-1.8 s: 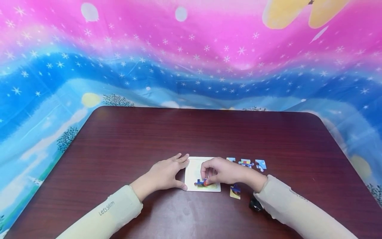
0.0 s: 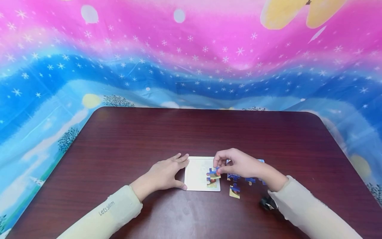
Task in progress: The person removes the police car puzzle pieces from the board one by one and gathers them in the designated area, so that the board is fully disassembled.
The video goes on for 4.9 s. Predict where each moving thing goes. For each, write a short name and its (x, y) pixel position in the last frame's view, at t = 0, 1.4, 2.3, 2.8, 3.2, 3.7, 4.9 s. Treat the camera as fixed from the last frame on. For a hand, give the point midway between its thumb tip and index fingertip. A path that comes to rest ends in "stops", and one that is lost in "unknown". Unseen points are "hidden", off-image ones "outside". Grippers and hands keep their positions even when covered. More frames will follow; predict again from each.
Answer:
blue and yellow puzzle edge piece with side tab: (214, 174) (247, 178) (253, 191) stops
right hand: (218, 171) (252, 177) (258, 190) (257, 191) (258, 189) (252, 184) (217, 177)

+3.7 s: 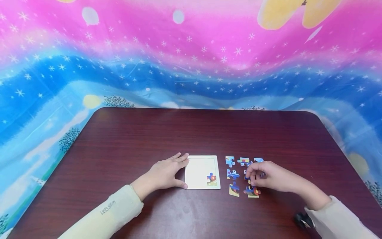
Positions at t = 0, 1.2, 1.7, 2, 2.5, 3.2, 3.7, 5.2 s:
puzzle corner piece with red spot: (212, 180) (212, 180) (212, 180) (212, 180) (212, 179) (213, 178) (219, 176) (257, 182)
right hand: (251, 183) (216, 176) (215, 177) (215, 177) (214, 177) (215, 175) (222, 172) (260, 177)

